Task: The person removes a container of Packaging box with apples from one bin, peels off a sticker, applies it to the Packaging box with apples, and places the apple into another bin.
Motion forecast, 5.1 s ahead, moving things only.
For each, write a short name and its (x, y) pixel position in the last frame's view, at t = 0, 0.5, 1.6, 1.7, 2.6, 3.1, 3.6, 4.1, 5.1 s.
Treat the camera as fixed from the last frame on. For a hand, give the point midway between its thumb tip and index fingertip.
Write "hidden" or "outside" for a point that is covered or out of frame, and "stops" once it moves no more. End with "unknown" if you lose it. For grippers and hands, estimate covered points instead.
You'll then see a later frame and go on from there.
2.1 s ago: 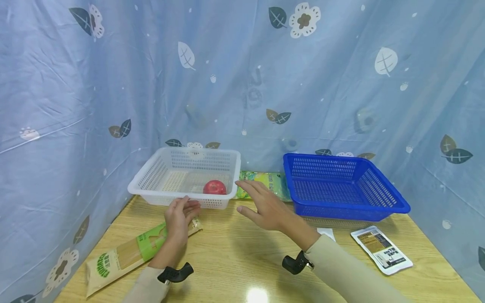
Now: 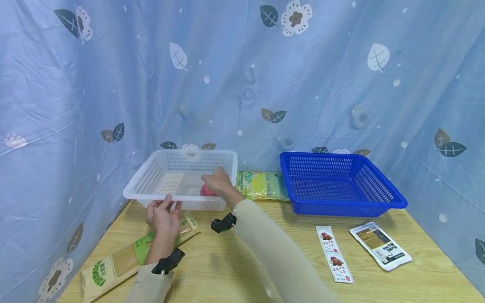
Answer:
clear plastic box with red apple: (199, 185) (197, 184) (193, 183) (194, 182) (201, 172) (211, 165) (217, 167) (238, 174) (257, 205)
right hand: (213, 171) (213, 176) (207, 178) (207, 176) (218, 163) (231, 157) (242, 160) (264, 169) (283, 198)

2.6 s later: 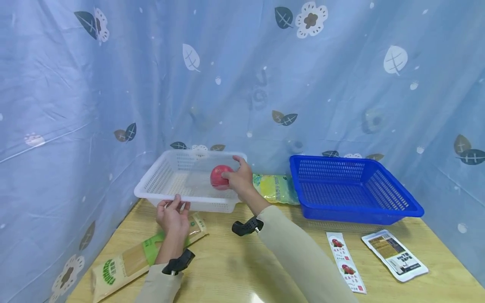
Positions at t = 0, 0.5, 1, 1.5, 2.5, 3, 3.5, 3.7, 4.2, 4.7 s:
clear plastic box with red apple: (212, 173) (222, 167) (229, 169) (250, 177) (269, 209) (271, 224) (268, 230) (269, 233) stops
right hand: (228, 165) (242, 159) (253, 163) (275, 172) (295, 202) (295, 217) (292, 227) (292, 228) stops

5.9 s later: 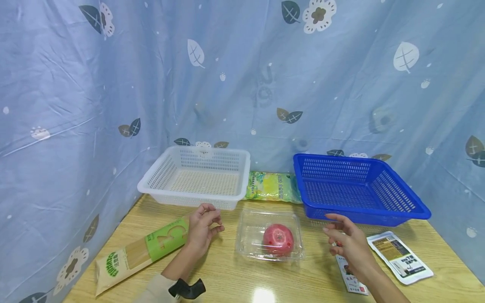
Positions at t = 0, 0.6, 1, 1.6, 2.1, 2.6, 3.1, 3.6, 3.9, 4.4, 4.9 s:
left hand: (218, 212) (237, 223) (242, 226) stops
right hand: (327, 222) (334, 232) (338, 237) (341, 246) stops

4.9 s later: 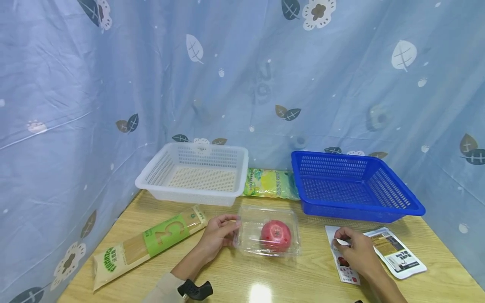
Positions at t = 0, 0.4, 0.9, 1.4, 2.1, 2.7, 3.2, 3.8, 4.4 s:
white fruit label sticker: (342, 242) (341, 240) (338, 234) (326, 229) (305, 221) (283, 220) (272, 224) (268, 226) (266, 227)
right hand: (337, 244) (337, 241) (335, 234) (322, 230) (302, 222) (282, 222) (270, 225) (265, 228) (265, 230)

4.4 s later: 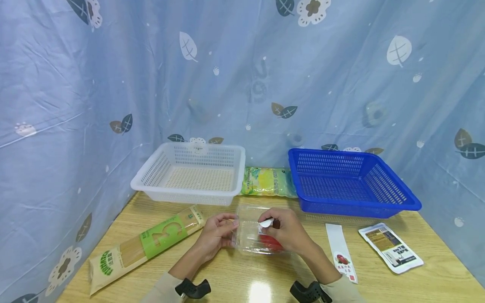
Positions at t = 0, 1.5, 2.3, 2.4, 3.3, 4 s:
right hand: (263, 229) (267, 220) (274, 225) (275, 226) (354, 184) (416, 210)

